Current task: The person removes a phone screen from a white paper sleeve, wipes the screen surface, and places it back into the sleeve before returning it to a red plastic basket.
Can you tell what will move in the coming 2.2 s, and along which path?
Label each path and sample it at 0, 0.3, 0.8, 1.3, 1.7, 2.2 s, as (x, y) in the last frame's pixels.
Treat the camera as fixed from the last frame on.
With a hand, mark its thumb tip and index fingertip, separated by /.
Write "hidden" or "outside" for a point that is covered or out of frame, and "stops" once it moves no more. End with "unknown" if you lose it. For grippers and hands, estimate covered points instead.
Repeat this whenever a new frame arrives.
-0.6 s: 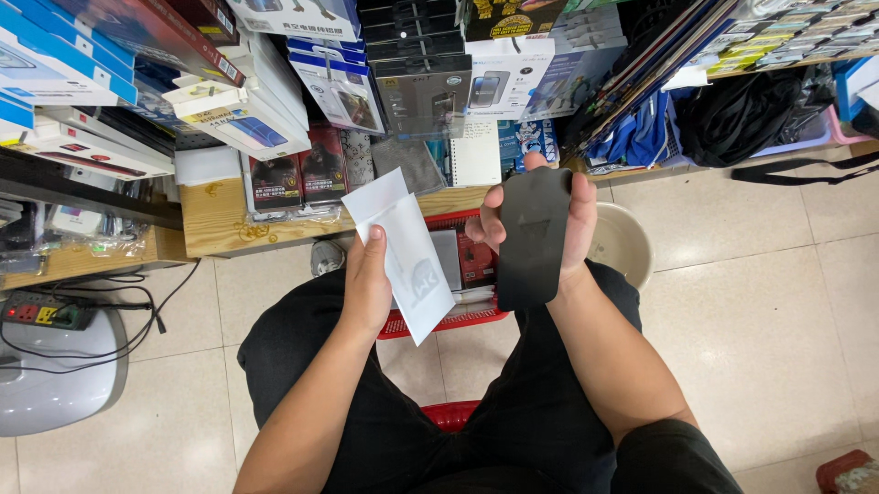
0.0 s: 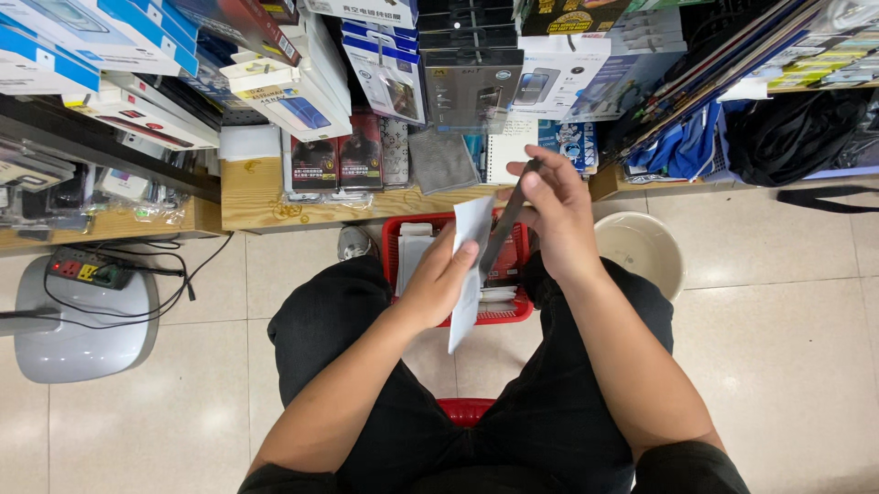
black phone screen: (510, 217) (503, 221) (578, 211) (578, 207) (577, 217) (581, 215)
white paper sleeve: (468, 274) (474, 287) (482, 290) (469, 284) (464, 304) (472, 311)
left hand: (473, 229)/(478, 205) (489, 245)/(505, 224) (476, 252)/(498, 253) (479, 252)/(474, 255) (481, 276)/(484, 274) (496, 284)/(487, 290)
right hand: (527, 176)/(526, 150) (531, 177)/(538, 158) (690, 156)/(609, 127) (690, 157)/(603, 130) (666, 146)/(579, 148) (665, 142)/(579, 145)

